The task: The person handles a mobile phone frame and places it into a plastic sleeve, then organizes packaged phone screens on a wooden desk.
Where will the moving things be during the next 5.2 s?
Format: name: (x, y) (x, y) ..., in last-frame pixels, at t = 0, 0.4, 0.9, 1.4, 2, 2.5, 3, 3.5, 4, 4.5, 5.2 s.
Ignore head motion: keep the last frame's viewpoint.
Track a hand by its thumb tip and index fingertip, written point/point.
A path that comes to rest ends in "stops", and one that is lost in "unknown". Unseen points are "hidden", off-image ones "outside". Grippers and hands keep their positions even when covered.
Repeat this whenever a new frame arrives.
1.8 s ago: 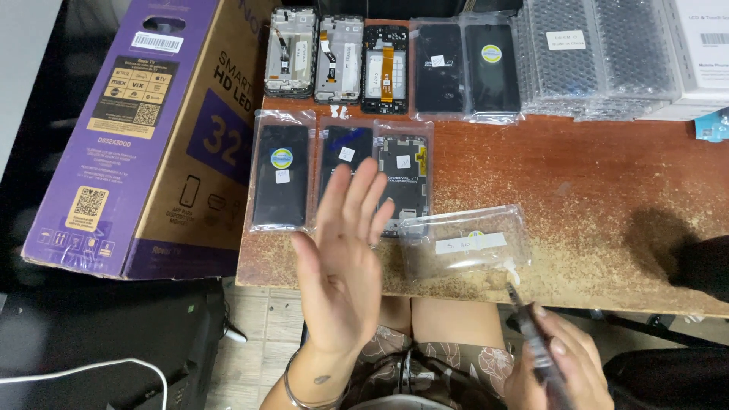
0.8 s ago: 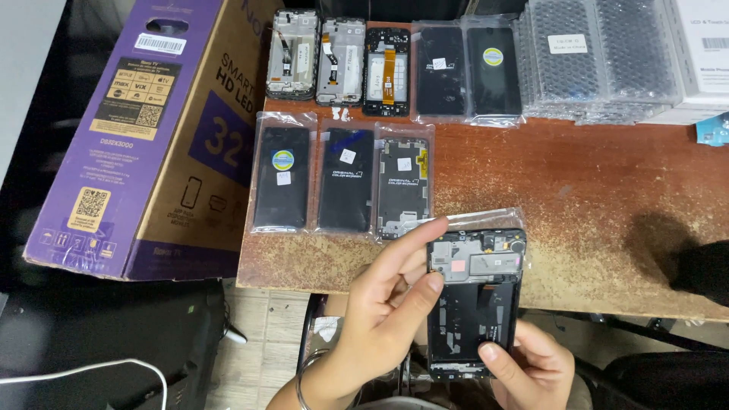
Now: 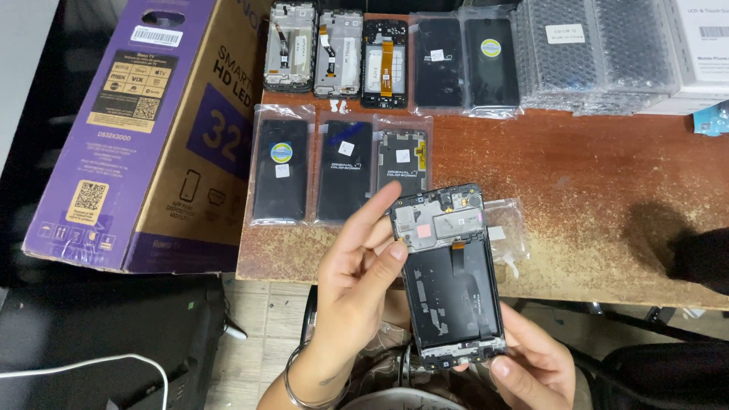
cracked phone screen frame: (448, 277) (480, 243) (453, 271) (444, 276) (448, 290) (449, 296) (457, 286) (463, 289) (460, 286) (472, 263) (486, 264)
left hand: (401, 247)/(393, 185) (428, 280)/(417, 212) (434, 299)/(432, 278) (408, 299)/(394, 279) (406, 306)/(394, 291) (404, 310)/(395, 293) (403, 304)/(398, 281) (401, 317)/(394, 270) (399, 325)/(363, 266) (414, 308)/(380, 235) (422, 365)/(432, 259)
right hand: (496, 365)/(488, 297) (510, 345)/(518, 279) (553, 299)/(560, 265) (566, 301)/(578, 264) (572, 313)/(578, 279) (578, 321)/(587, 282) (586, 304)/(596, 258) (599, 302)/(604, 256) (599, 310)/(600, 250) (567, 304)/(609, 268) (462, 382)/(440, 371)

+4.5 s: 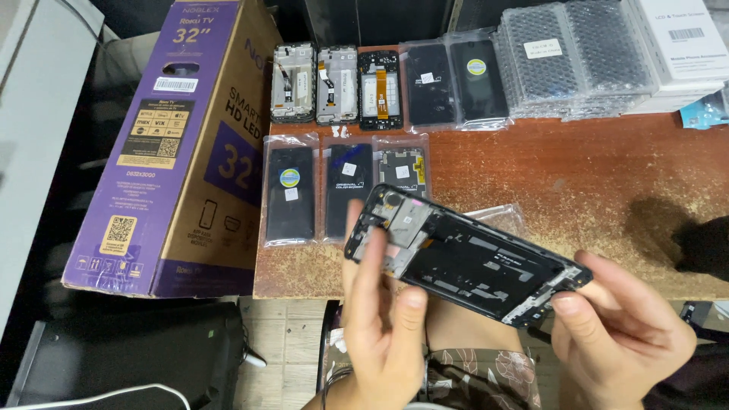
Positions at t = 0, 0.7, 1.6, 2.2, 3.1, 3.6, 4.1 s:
cracked phone screen frame: (465, 256) (480, 257) (461, 257) (524, 273) (524, 255) (489, 260) (447, 331)
left hand: (410, 295)/(377, 233) (423, 349)/(430, 258) (393, 311)/(412, 251) (460, 332)/(466, 315) unknown
right hand: (561, 291)/(598, 254) (468, 372)/(445, 362) (514, 294)/(519, 228) (585, 292)/(479, 249) (585, 265)/(474, 241) (539, 264)/(453, 246) (442, 366)/(454, 317)

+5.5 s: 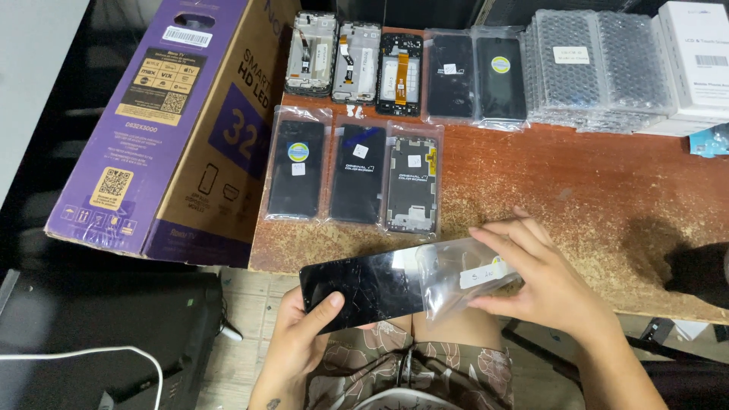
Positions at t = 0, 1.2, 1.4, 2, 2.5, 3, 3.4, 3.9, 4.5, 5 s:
cracked phone screen frame: (382, 287) (409, 275) (403, 279) (405, 279) (412, 279) (411, 281) (433, 259) (448, 277) (451, 286) (476, 283)
clear plastic sleeve with white label: (478, 273) (551, 178) (520, 183) (556, 202) (563, 212) (605, 225) (587, 227) (608, 232) (620, 259) (582, 258)
left hand: (340, 297)/(350, 299) (379, 294)/(383, 282) (371, 295)/(377, 279) (365, 289)/(378, 275) (369, 290)/(382, 273) (383, 327)/(376, 284) (411, 311)/(413, 264) (402, 300)/(415, 278) (404, 306)/(417, 283) (424, 305)/(438, 272)
right hand: (470, 303)/(472, 233) (595, 217)/(556, 167) (582, 205)/(514, 150) (629, 230)/(547, 153) (628, 229)/(544, 165) (683, 245)/(604, 177) (647, 252)/(606, 180) (679, 276)/(614, 182) (675, 304)/(649, 201) (599, 298)/(588, 208)

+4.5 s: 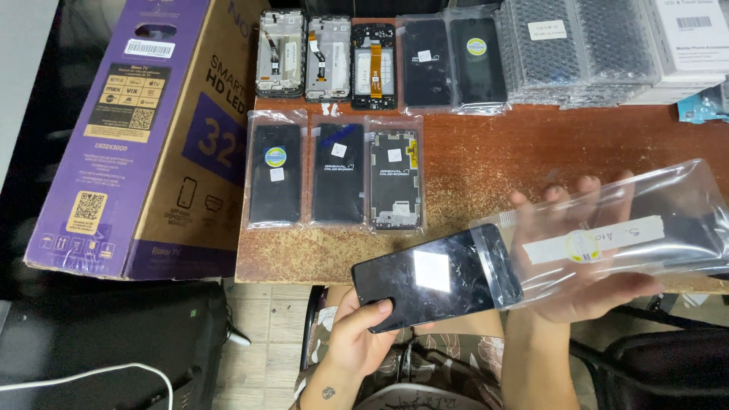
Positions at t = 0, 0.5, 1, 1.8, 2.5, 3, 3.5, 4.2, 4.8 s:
cracked phone screen frame: (436, 279) (460, 275) (470, 272) (420, 268) (550, 264) (513, 243) (498, 259) (482, 291) (437, 357)
clear plastic sleeve with white label: (598, 241) (555, 245) (488, 260) (436, 268) (539, 261) (514, 245) (502, 260) (484, 291) (439, 358)
left hand: (390, 304)/(403, 279) (408, 302)/(422, 267) (404, 302)/(426, 255) (353, 266)/(363, 278) (509, 283)/(538, 280) (493, 250)/(507, 245) (495, 263)/(496, 243) (470, 300)/(465, 280) (424, 391)/(459, 341)
right hand: (659, 283)/(629, 177) (578, 284)/(564, 190) (499, 303)/(476, 210) (507, 296)/(522, 240) (562, 299)/(560, 290) (509, 249)/(533, 242) (527, 266)/(537, 262) (506, 297)/(503, 282) (469, 355)/(468, 343)

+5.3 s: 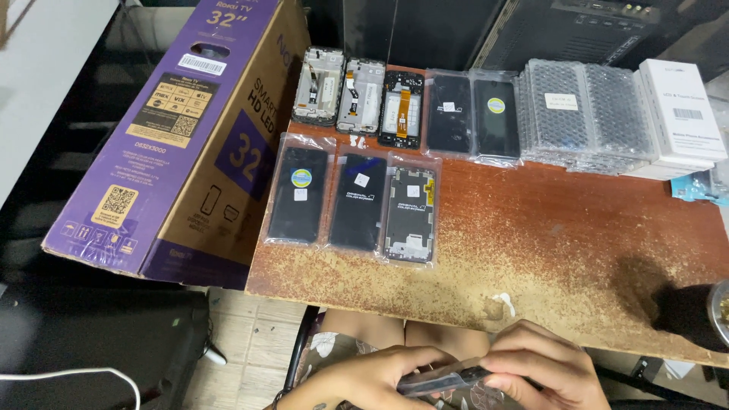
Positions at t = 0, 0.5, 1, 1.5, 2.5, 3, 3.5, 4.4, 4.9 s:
cracked phone screen frame: (447, 377) (435, 377) (467, 313) (508, 175) (507, 178) (508, 178) (559, 241) (559, 246) (549, 289)
clear plastic sleeve with white label: (449, 377) (437, 378) (471, 308) (514, 166) (511, 172) (513, 171) (577, 242) (572, 246) (554, 291)
left hand: (434, 409)/(456, 372) (449, 406)/(468, 360) (442, 342)/(453, 313) (488, 198)/(471, 200) (496, 199)/(480, 193) (500, 204)/(488, 189) (506, 221)/(505, 228) (505, 228)/(502, 237) (520, 263)/(506, 269)
right hand: (484, 379)/(482, 364) (450, 396)/(445, 366) (523, 290)/(541, 240) (522, 173)/(513, 188) (540, 181)/(518, 195) (541, 183)/(517, 199) (522, 221)/(522, 213) (511, 224)/(508, 201) (491, 181)/(478, 167)

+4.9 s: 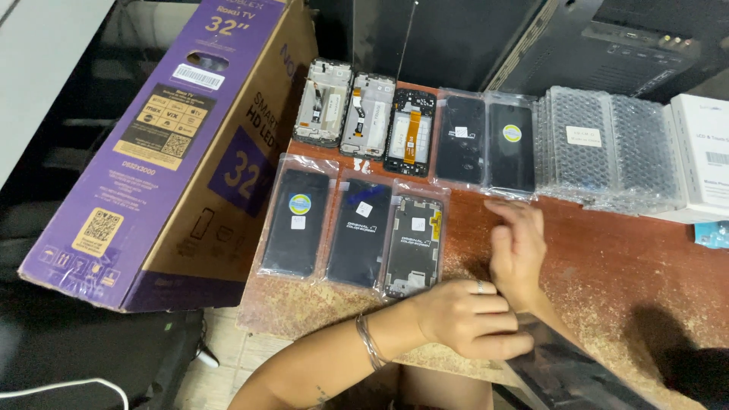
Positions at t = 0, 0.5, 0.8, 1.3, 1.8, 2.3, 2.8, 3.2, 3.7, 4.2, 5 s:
cracked phone screen frame: (564, 370) (581, 371) (581, 351) (589, 315) (588, 306) (587, 305) (595, 323) (591, 317) (578, 289) (576, 286) (575, 283)
clear plastic sleeve with white label: (569, 374) (591, 375) (592, 354) (606, 318) (602, 308) (601, 306) (611, 325) (606, 318) (593, 286) (591, 284) (591, 280)
bagged black screen with white sticker: (461, 138) (461, 138) (461, 138) (461, 138) (461, 138) (457, 144) (457, 156) (457, 155) (456, 162) stops
bagged screen with grey back and yellow tab: (415, 244) (415, 244) (415, 244) (415, 244) (415, 244) (413, 250) (414, 256) (413, 256) (413, 263) stops
left hand: (533, 336)/(516, 338) (522, 352)/(525, 330) (519, 345)/(529, 314) (522, 303)/(514, 293) (521, 295)/(513, 289) (520, 295)/(511, 287) (525, 309)/(517, 298) (525, 307)/(513, 298) (525, 296)/(505, 291) stops
right hand: (503, 225)/(490, 207) (404, 275)/(413, 210) (441, 212)/(456, 171) (438, 214)/(455, 174) (438, 212)/(455, 173) (437, 214)/(454, 178) (435, 221)/(454, 193) (434, 222)/(454, 193) (434, 230)/(453, 201) stops

